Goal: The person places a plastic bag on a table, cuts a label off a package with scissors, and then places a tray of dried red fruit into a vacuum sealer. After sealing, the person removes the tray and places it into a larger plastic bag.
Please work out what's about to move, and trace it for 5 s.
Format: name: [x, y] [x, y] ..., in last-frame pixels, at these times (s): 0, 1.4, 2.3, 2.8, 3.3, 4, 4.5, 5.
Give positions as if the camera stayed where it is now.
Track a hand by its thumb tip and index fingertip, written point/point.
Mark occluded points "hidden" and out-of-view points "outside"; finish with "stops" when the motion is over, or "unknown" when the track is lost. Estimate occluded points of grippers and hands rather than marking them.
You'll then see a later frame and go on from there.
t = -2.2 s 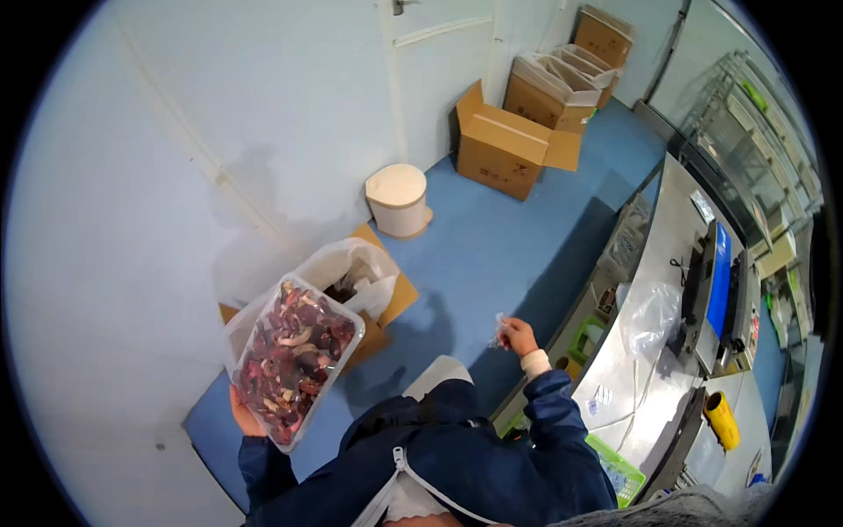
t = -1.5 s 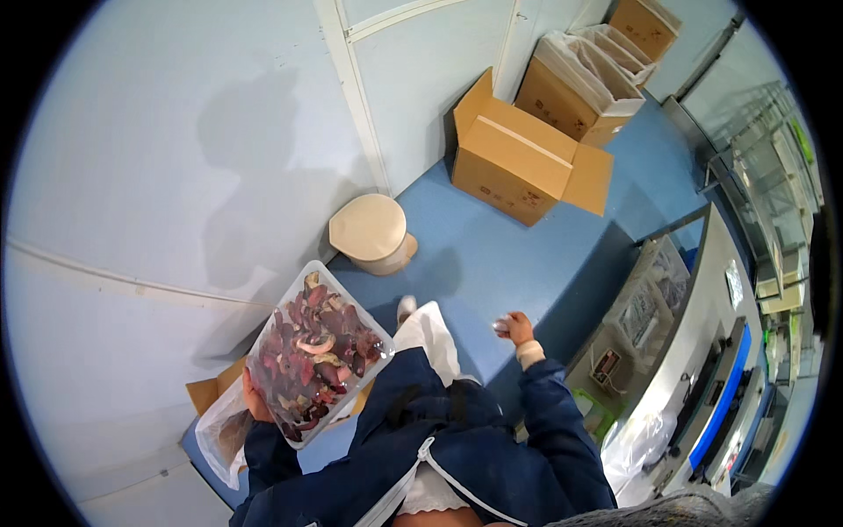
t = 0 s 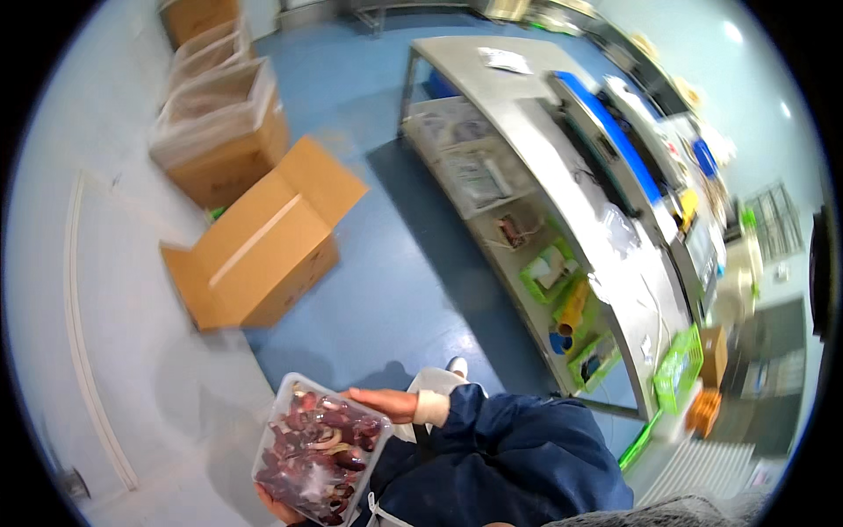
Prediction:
clear tray of dried red mushrooms: [320, 451] [544, 163] stops
clear plastic bag: [616, 237] [603, 259] [634, 306] [660, 276] [655, 268] [527, 138] [483, 114] [466, 96]
black-handled scissors: [578, 173] [578, 173] [578, 173] [578, 173] [578, 173] [566, 175] [574, 194] [601, 166]
left hand: [264, 472]/[276, 445] [495, 190]/[489, 203] [615, 249]/[606, 268] [674, 274]/[671, 278] [657, 250]/[665, 229] [508, 96]/[506, 100] [458, 76]/[456, 81] [444, 62]/[442, 66]
right hand: [353, 387]/[332, 401] [613, 305]/[607, 307] [673, 324]/[672, 320] [686, 319]/[690, 306] [682, 280]/[680, 278] [560, 184]/[570, 175] [571, 206]/[576, 203] [597, 178]/[600, 176]

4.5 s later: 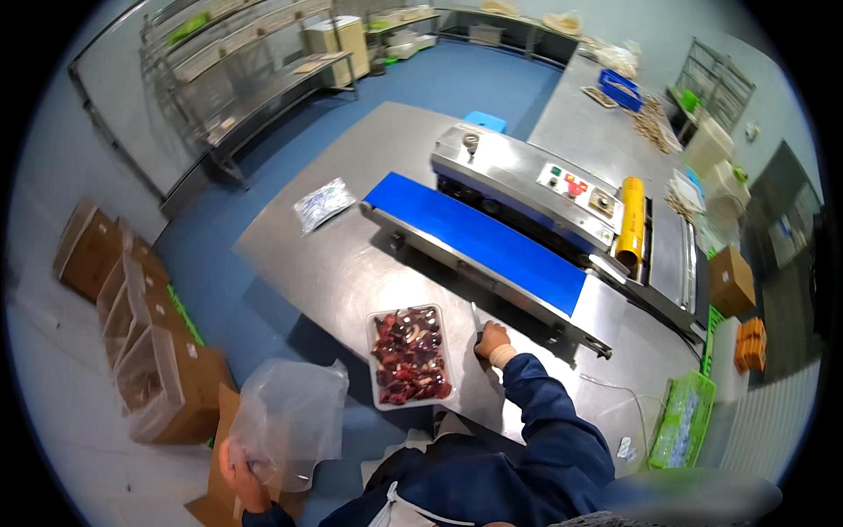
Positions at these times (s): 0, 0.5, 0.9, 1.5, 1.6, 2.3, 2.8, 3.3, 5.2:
clear tray of dried red mushrooms: [410, 356] [410, 356] [410, 356] [410, 356] [410, 356] [410, 356] [416, 357] [466, 359] [446, 337]
clear plastic bag: [290, 422] [274, 381] [288, 384] [338, 329] [312, 328] [319, 310] [334, 295] [346, 290] [348, 288]
black-handled scissors: [478, 325] [483, 306] [512, 180] stops
left hand: [232, 445]/[238, 437] [220, 407]/[225, 399] [234, 406]/[229, 393] [336, 348]/[333, 323] [369, 375]/[368, 348] [286, 338]/[286, 322] [303, 317]/[301, 308] [294, 279]/[297, 277] [330, 309]/[331, 297]
right hand: [482, 341]/[487, 330] [484, 327]/[490, 314] [505, 185]/[516, 183] [348, 360]/[332, 340] [333, 344]/[321, 317] [337, 387]/[326, 376] [433, 404]/[427, 403] [507, 399]/[503, 392] [480, 391]/[481, 383]

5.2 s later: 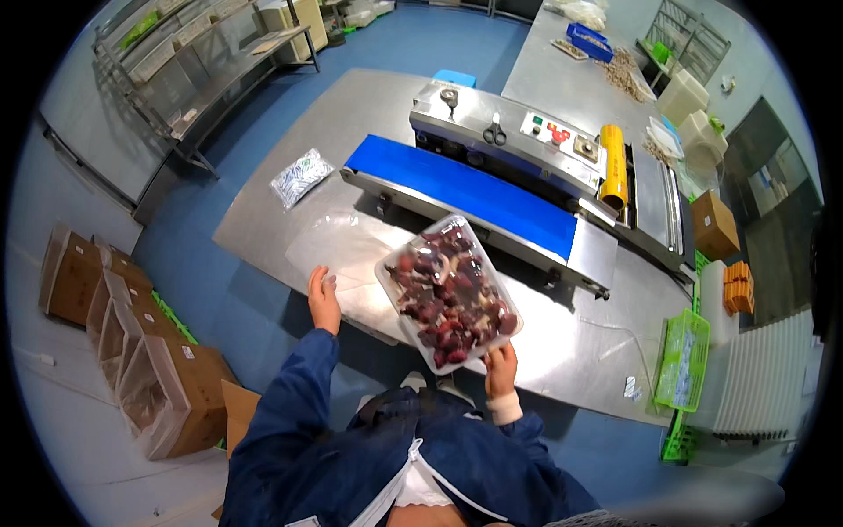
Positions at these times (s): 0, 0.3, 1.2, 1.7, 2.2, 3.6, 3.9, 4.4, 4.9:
clear tray of dried red mushrooms: [448, 294] [425, 299] [417, 343] [411, 343] [412, 338] [475, 317] [471, 325] [468, 327] [470, 342]
clear plastic bag: [342, 257] [385, 268] [399, 264] [394, 260] [387, 265] [366, 285] [374, 280] [375, 272] [375, 273]
left hand: [326, 281]/[326, 268] [338, 275]/[342, 261] [371, 270]/[381, 261] [361, 277]/[372, 268] [346, 279]/[355, 274] [329, 334]/[334, 321] [335, 318]/[338, 310] [340, 302]/[342, 294] [347, 285]/[347, 278]
right hand: [489, 344]/[489, 335] [474, 346]/[472, 339] [431, 316]/[423, 282] [426, 307]/[419, 274] [458, 312]/[439, 312] [366, 327]/[356, 305] [468, 378]/[464, 378] [484, 373]/[480, 374] [520, 381]/[514, 372]

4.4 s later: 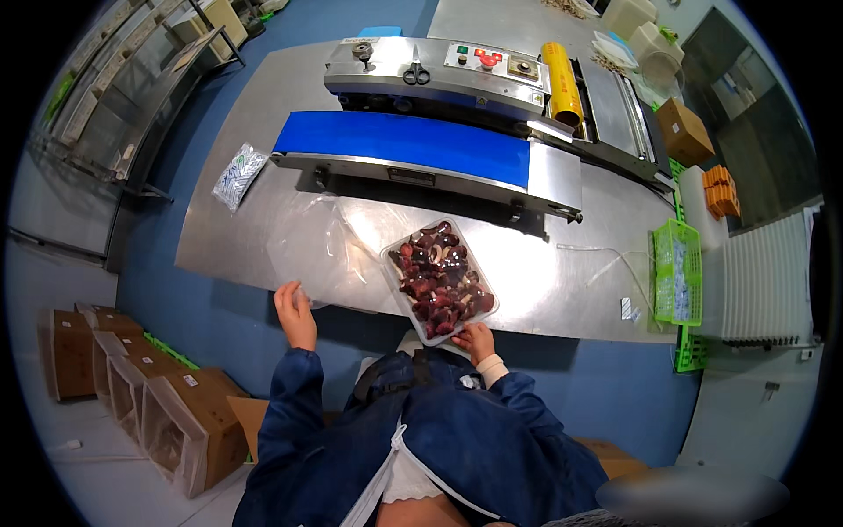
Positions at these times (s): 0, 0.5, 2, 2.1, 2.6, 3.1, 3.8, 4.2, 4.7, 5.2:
clear tray of dried red mushrooms: [439, 279] [440, 297] [399, 292] [398, 294] [398, 291] [402, 285] [398, 280] [386, 286] [378, 317] [377, 320]
clear plastic bag: [325, 250] [323, 252] [324, 236] [320, 239] [323, 234] [323, 232] [328, 228] [324, 228] [336, 237] [334, 235]
left hand: [298, 292]/[298, 283] [297, 273]/[297, 266] [316, 279]/[322, 282] [315, 280]/[322, 280] [322, 283]/[330, 284] [319, 279]/[323, 275] [337, 281]/[339, 275] [321, 285]/[336, 275] [323, 299]/[331, 292] [321, 298]/[329, 291]
right hand: [468, 324]/[465, 325] [503, 327]/[495, 319] [460, 313]/[454, 304] [460, 313]/[453, 305] [459, 310]/[455, 306] [460, 308]/[459, 309] [450, 310]/[448, 306] [433, 324]/[429, 319] [448, 328]/[444, 325] [388, 256]/[389, 251]

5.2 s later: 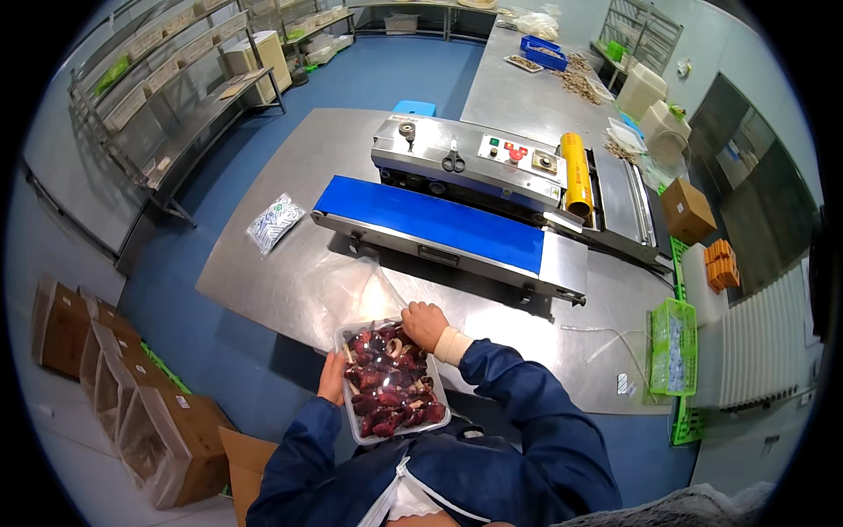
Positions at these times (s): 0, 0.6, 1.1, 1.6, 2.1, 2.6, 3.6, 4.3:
clear plastic bag: [362, 296] [364, 296] [362, 296] [364, 296] [366, 291] [374, 296] [370, 279] [371, 300]
right hand: [409, 324]/[411, 319] [426, 309]/[425, 304] [420, 316]/[417, 319] [418, 333]/[415, 313] [407, 344]/[407, 341] [435, 307]/[425, 312] [425, 265]/[421, 265] [425, 333]/[419, 331]

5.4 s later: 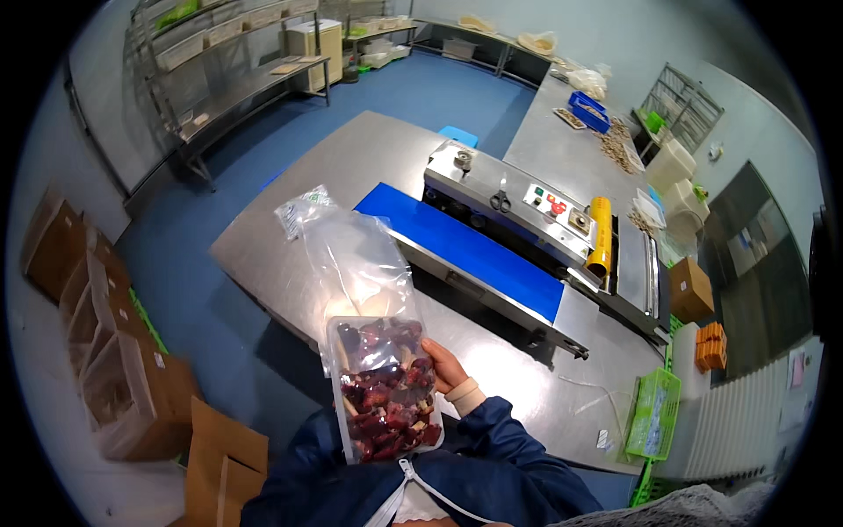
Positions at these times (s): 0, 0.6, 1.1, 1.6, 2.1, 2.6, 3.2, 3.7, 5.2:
clear plastic bag: [365, 283] [357, 283] [372, 279] [376, 279] [380, 282] [385, 283] [389, 282] [393, 280] [378, 294]
left hand: [377, 373]/[384, 371] [367, 372]/[374, 371] [367, 371]/[375, 370] [363, 369]/[371, 368] [363, 366]/[371, 366] [360, 368]/[367, 368] [356, 361]/[365, 360] [353, 359]/[363, 358] [338, 369]/[355, 371]
right hand: [424, 343]/[408, 341] [424, 343]/[407, 340] [431, 345]/[414, 341] [436, 347]/[420, 342] [440, 349]/[424, 341] [441, 351]/[427, 344] [441, 348]/[429, 344] [443, 347]/[429, 343] [431, 351]/[421, 348]

